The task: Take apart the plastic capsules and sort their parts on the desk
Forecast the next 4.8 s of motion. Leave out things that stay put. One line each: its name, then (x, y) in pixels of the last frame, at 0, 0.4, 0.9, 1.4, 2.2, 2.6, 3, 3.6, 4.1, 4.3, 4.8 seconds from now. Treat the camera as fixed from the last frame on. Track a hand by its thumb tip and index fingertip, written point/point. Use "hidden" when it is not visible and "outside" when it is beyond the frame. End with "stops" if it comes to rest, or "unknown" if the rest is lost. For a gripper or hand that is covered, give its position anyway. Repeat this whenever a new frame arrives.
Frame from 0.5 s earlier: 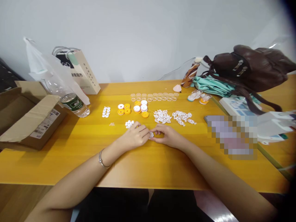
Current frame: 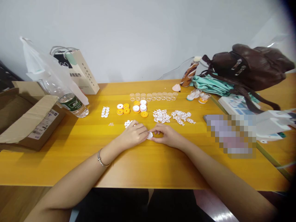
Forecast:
white round capsule base: (150, 135) (150, 135) (151, 135) (151, 135) (150, 135) (148, 134) (149, 134) (151, 127) (151, 129) (136, 112) (121, 106)
left hand: (148, 135)/(146, 134) (148, 135)/(146, 135) (148, 134)/(147, 135) (148, 134)/(146, 136) (150, 134)/(148, 133) (142, 127)/(141, 127) (113, 123)/(113, 124) (118, 117)/(114, 120) (144, 132)/(151, 132) (132, 117)/(135, 116) (120, 108)/(121, 109)
right hand: (152, 138)/(149, 135) (151, 138)/(149, 135) (151, 138)/(149, 135) (151, 138)/(151, 136) (151, 138)/(151, 136) (151, 138)/(149, 134) (151, 137)/(151, 134) (153, 131)/(154, 126) (152, 133)/(151, 127) (153, 130)/(151, 121) (154, 128)/(151, 125)

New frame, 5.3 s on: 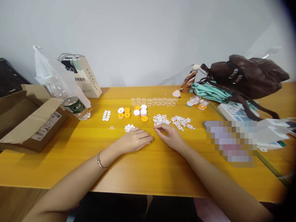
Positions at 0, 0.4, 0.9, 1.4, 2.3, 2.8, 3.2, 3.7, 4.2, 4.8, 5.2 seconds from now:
white round capsule base: (190, 104) (190, 104) hidden hidden (148, 140) stops
clear plastic capsule cover: (192, 101) (192, 101) hidden hidden (150, 137) (148, 137) stops
left hand: (148, 143)/(153, 139) (146, 141)/(150, 142) (136, 130)/(143, 129) (98, 111)/(100, 109) (111, 111)/(113, 108) (143, 136)/(150, 129) (147, 139)/(152, 134) (151, 146)/(152, 129) (148, 141)/(148, 122) (147, 143)/(155, 134) (148, 143)/(154, 134)
right hand: (156, 130)/(154, 130) (183, 109)/(181, 109) (186, 101)/(190, 98) (187, 101)/(190, 95) (151, 141)/(146, 134) (148, 142)/(149, 131) (147, 143)/(147, 139) (146, 144)/(146, 139) (146, 145)/(146, 140) stops

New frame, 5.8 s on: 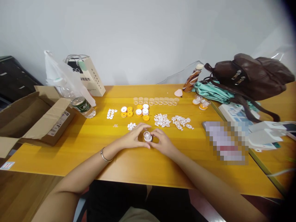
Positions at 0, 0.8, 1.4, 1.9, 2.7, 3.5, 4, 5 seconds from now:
clear plastic capsule cover: (147, 136) (149, 138) (149, 137) (145, 132) hidden (181, 101) stops
white perforated plastic wheel: hidden hidden hidden hidden (149, 137) (149, 137) (149, 135) (159, 125)
left hand: (149, 145)/(152, 129) (151, 143)/(155, 132) (148, 141)/(154, 133) (148, 138)/(146, 129) (150, 145)/(151, 131) (150, 143)/(151, 136) stops
right hand: (147, 142)/(148, 137) (147, 142)/(149, 137) (146, 142)/(150, 138) (149, 142)/(151, 128) (181, 104)/(185, 103) (172, 109)/(172, 107) (147, 137)/(147, 136) (159, 127)/(155, 123)

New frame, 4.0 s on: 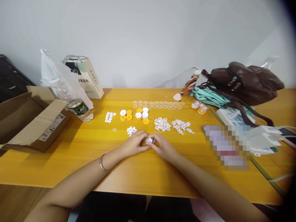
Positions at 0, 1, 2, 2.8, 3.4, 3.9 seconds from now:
white round capsule base: (149, 142) (149, 142) (153, 150) stops
white perforated plastic wheel: (149, 140) (161, 130) (151, 138) (151, 140) stops
left hand: (151, 146)/(149, 141) (152, 147)/(151, 142) (149, 140)/(152, 134) (151, 144)/(152, 137) stops
right hand: (148, 143)/(148, 141) (161, 131)/(157, 127) (153, 139)/(151, 142) (153, 140)/(152, 144) stops

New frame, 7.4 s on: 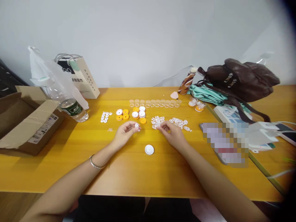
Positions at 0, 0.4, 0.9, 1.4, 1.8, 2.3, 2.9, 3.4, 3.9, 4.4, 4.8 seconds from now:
white perforated plastic wheel: (137, 126) (140, 128) (140, 131) (142, 133) (142, 133) (144, 135) (147, 135) (149, 136) (150, 136) (149, 137) (147, 135)
left hand: (139, 128)/(138, 127) (142, 132)/(140, 130) (141, 133)/(143, 131) (143, 135)/(145, 132) (144, 135)/(145, 132) (144, 136)/(144, 134) (143, 139)/(147, 131) (142, 139)/(149, 133) (143, 139)/(150, 134) (144, 140)/(149, 135) (144, 138)/(148, 131)
right hand: (158, 128)/(160, 129) (166, 120)/(166, 123) (168, 130)/(172, 134) (167, 128)/(168, 130) (161, 131)/(166, 130) (149, 137)/(147, 133) (146, 139)/(148, 137) (149, 136)/(143, 134) (149, 137)/(143, 137) (150, 135)/(145, 135) (148, 134)/(149, 132)

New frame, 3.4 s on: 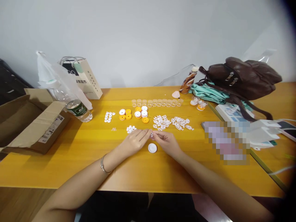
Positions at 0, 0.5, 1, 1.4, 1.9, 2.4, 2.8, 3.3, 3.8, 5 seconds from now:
white perforated plastic wheel: (152, 135) (153, 135) (152, 135) (150, 134) (149, 134) (155, 127) hidden hidden hidden hidden
small white plastic hub: hidden hidden hidden (149, 133) (147, 130) (139, 123) (144, 128) (146, 130) (147, 131) (151, 136)
left hand: (145, 138)/(152, 132) (147, 138)/(153, 133) (147, 138)/(152, 133) (147, 136)/(151, 130) (147, 133)/(148, 130) (141, 126)/(140, 124) (145, 132)/(145, 129) (146, 134)/(146, 130) (146, 135)/(147, 130) (149, 141)/(153, 133)
right hand: (152, 135)/(146, 133) (152, 136)/(147, 136) (153, 134)/(148, 134) (152, 133)/(152, 131) (151, 137)/(151, 137) (158, 131)/(156, 131) (159, 126)/(159, 126) (171, 120)/(170, 115) (170, 121)/(170, 116) (148, 140)/(150, 136)

